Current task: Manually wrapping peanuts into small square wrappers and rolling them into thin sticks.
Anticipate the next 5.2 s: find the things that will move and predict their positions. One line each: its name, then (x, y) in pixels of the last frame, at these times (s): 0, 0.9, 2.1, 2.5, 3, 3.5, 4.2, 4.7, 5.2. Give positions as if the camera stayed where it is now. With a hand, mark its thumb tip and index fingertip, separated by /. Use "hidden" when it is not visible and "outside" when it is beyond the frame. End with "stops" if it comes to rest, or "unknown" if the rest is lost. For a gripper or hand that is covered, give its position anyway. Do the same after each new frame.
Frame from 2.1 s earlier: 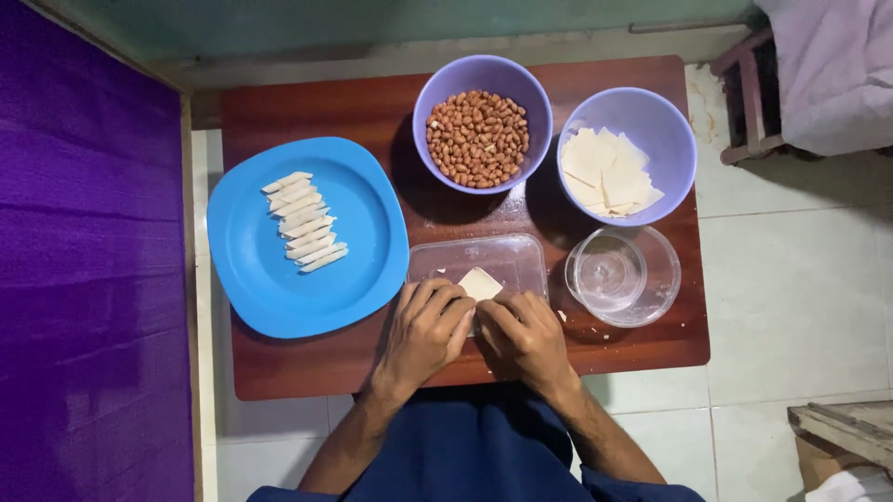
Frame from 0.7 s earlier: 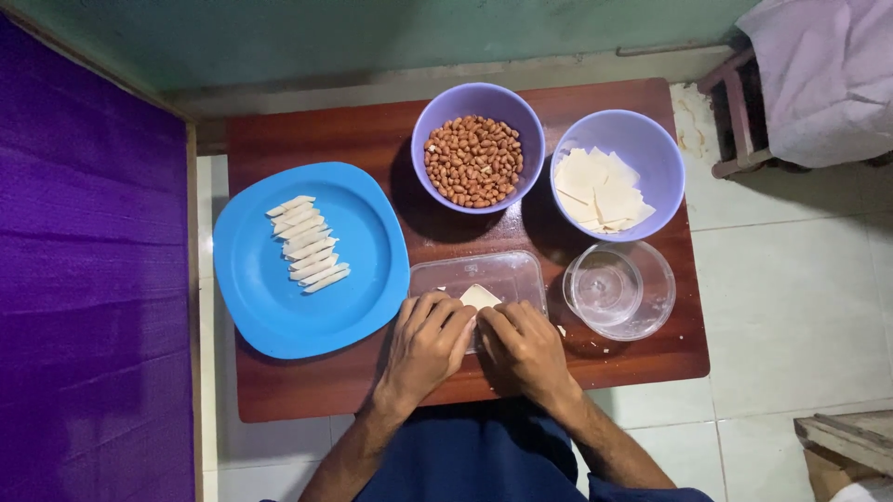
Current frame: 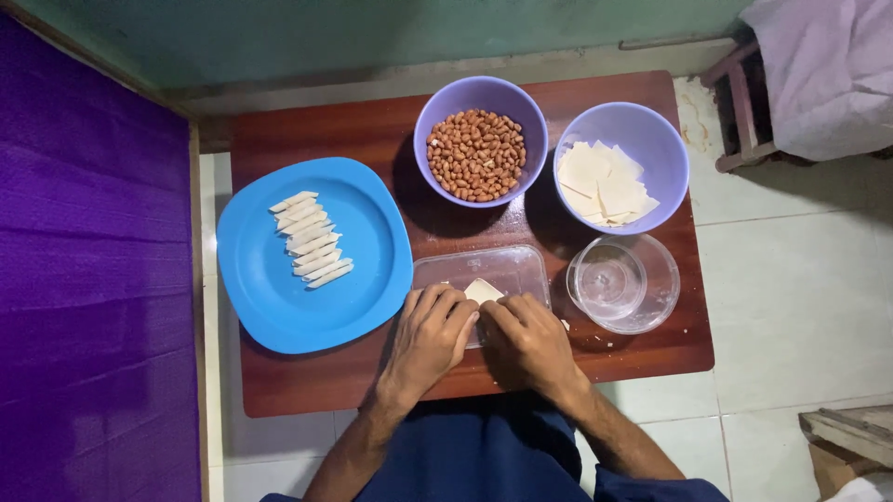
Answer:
left hand: (475, 312)/(474, 310) (476, 314)/(476, 312) (475, 308)/(477, 309) (474, 304)/(476, 307) (474, 306)/(477, 300) (474, 302)/(475, 300) (473, 300)/(475, 295) (474, 292)/(475, 289) (474, 290)/(474, 285)
right hand: (489, 319)/(482, 309) (490, 319)/(481, 310) (486, 314)/(482, 307) (492, 315)/(486, 306) (494, 311)/(485, 302) (489, 307)/(483, 299) (490, 303)/(484, 297) (493, 298)/(486, 285) (490, 293)/(485, 284)

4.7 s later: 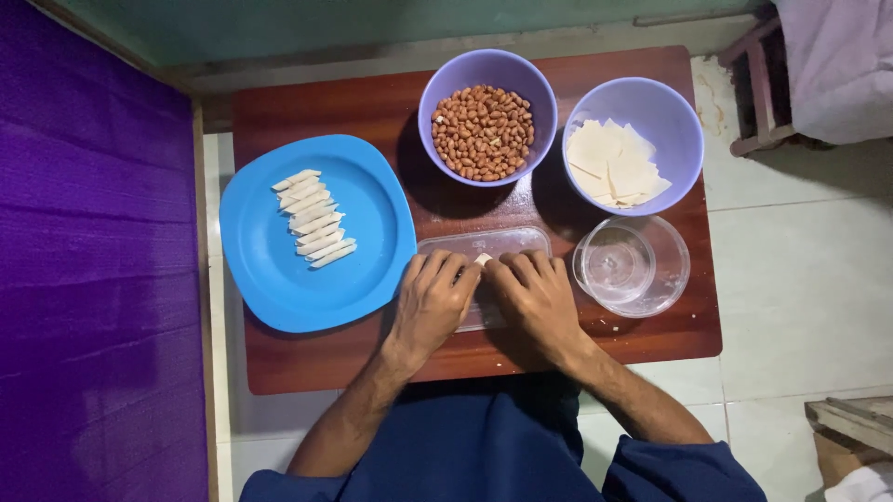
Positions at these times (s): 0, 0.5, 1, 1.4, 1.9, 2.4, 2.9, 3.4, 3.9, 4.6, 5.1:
square dough wrapper rolled into a stick: (483, 261) (483, 258) (484, 256) (488, 263) (477, 278) (472, 271) (465, 290) (467, 295) (480, 291) (481, 291) (491, 296)
left hand: (478, 273)/(478, 270) (478, 271)/(478, 266) (479, 268)/(479, 262) (476, 284)/(472, 285) (481, 286)/(491, 296) (476, 278)/(480, 288) (466, 292)/(468, 292) (469, 295)/(472, 296) (480, 295)/(487, 293) (484, 292)/(487, 291) (491, 295)/(492, 295)
right hand: (497, 279)/(490, 266) (494, 275)/(489, 265) (494, 272)/(489, 261) (492, 277)/(497, 263) (486, 282)/(487, 284) (466, 326)/(499, 290) (565, 296)/(606, 270) (573, 298)/(607, 285) (619, 307)/(635, 319) (600, 287)/(596, 292) (511, 317)/(518, 307)

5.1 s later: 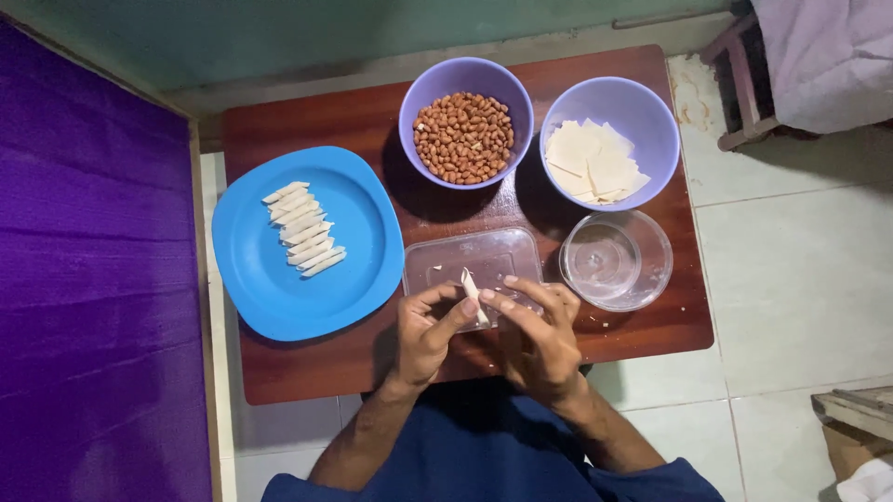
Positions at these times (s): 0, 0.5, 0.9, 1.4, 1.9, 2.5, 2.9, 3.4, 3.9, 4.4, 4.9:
square dough wrapper rolled into a stick: (474, 297) (477, 298) (478, 300) (477, 300) (469, 293) (457, 308) (445, 321) (457, 334) (463, 313) (463, 295) (474, 291)
left hand: (475, 296)/(477, 297) (479, 297)/(481, 299) (478, 299)/(480, 301) (481, 300)/(483, 302) (477, 297)/(469, 298) (471, 316)/(461, 306) (462, 328)/(450, 312) (468, 338)/(460, 329) (451, 310)/(457, 310) (454, 286)/(463, 291) (462, 284)/(468, 287)
right hand: (492, 316)/(497, 305) (503, 321)/(500, 319) (505, 312)/(499, 311) (503, 307)/(489, 283) (494, 306)/(478, 289) (469, 322)/(468, 305) (460, 325)/(457, 316) (462, 335)/(470, 325) (499, 322)/(506, 295) (502, 294)/(497, 290) (501, 302)/(504, 287)

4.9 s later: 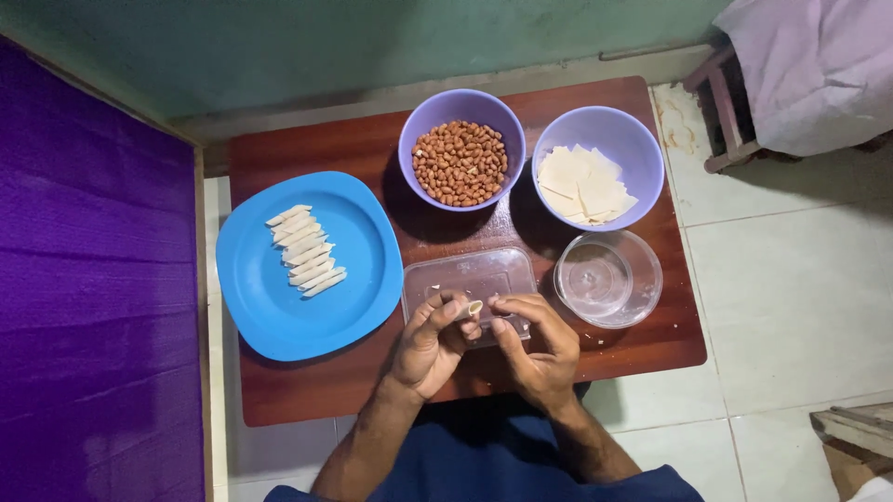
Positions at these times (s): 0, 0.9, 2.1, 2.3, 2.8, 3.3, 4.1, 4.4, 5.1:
square dough wrapper rolled into a stick: (469, 310) (456, 299) (472, 303) (471, 298) (470, 300) (470, 305) (456, 309) (451, 312) (382, 343)
left hand: (457, 303)/(463, 306) (444, 285)/(452, 288) (467, 304)/(474, 293) (468, 306)/(472, 293) (464, 306)/(473, 292) (464, 308)/(473, 293) (443, 308)/(456, 296) (434, 310)/(443, 302) (384, 353)/(379, 333)
right hand: (494, 319)/(496, 305) (476, 343)/(493, 321) (482, 336)/(500, 308) (470, 340)/(482, 313) (475, 342)/(484, 315) (487, 337)/(494, 312) (487, 303)/(492, 288) (451, 335)/(456, 291) (376, 354)/(377, 341)

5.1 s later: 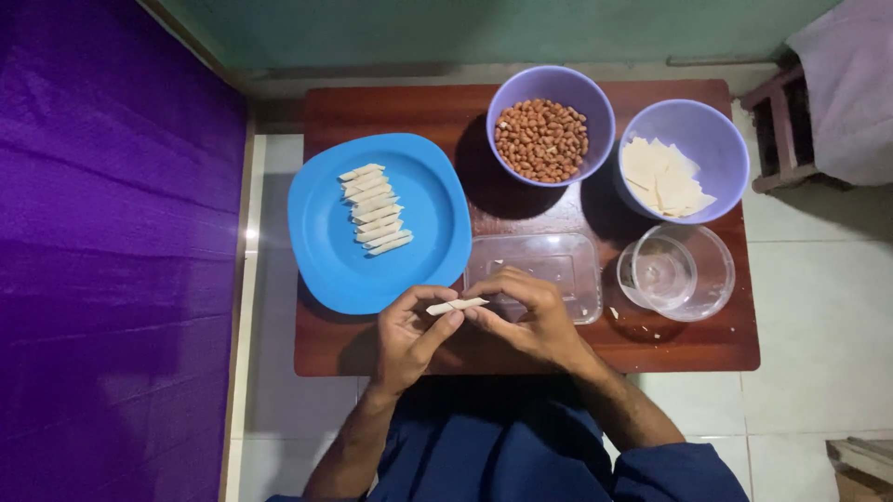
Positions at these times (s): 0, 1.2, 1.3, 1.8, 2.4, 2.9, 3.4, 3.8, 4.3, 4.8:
square dough wrapper rolled into a stick: (456, 305) (394, 250) stops
flat square dough wrapper: hidden hidden hidden hidden hidden hidden hidden hidden (690, 133) (709, 126)
left hand: (462, 314)/(456, 295) (376, 265)/(370, 257) (377, 264)/(369, 257) (373, 268)/(365, 257) (363, 244)/(359, 247) (442, 207)/(444, 205) (565, 151)/(567, 151) (565, 177)/(579, 117) (543, 141)/(558, 120) (606, 122)/(604, 109)
right hand: (465, 310)/(467, 298) (409, 249)/(408, 247) (409, 247)/(413, 247) (408, 248)/(406, 247) (474, 237)/(465, 244) (626, 257)/(608, 254) (732, 167)/(721, 126) (640, 194)/(637, 162) (702, 146)/(691, 137) (709, 131)/(702, 124)

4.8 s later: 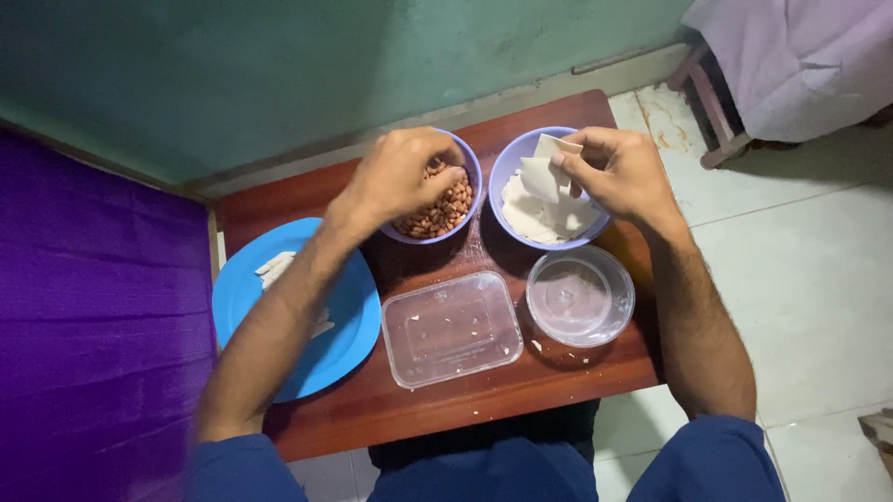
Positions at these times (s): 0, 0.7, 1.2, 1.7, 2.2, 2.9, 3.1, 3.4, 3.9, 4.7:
flat square dough wrapper: (555, 155) (511, 159) (515, 171) (515, 176) (542, 177) (531, 164) (530, 165) (522, 145) (526, 165) (517, 162)
left hand: (460, 173)/(456, 162) (504, 164)/(502, 158) (509, 172)/(509, 169) (505, 177)/(506, 173) (524, 193)/(524, 165) (514, 160)/(518, 166) (514, 163)/(516, 168) (509, 144)/(513, 136) (525, 187)/(515, 131) (503, 160)/(499, 170)
right hand: (556, 160)/(549, 154) (569, 166)/(566, 171) (537, 205)/(538, 183) (532, 211)/(540, 186) (556, 167)/(557, 152) (545, 157)/(542, 155) (545, 148)/(542, 149) (540, 169)/(529, 161) (530, 167)/(534, 139) (530, 168)/(531, 146)

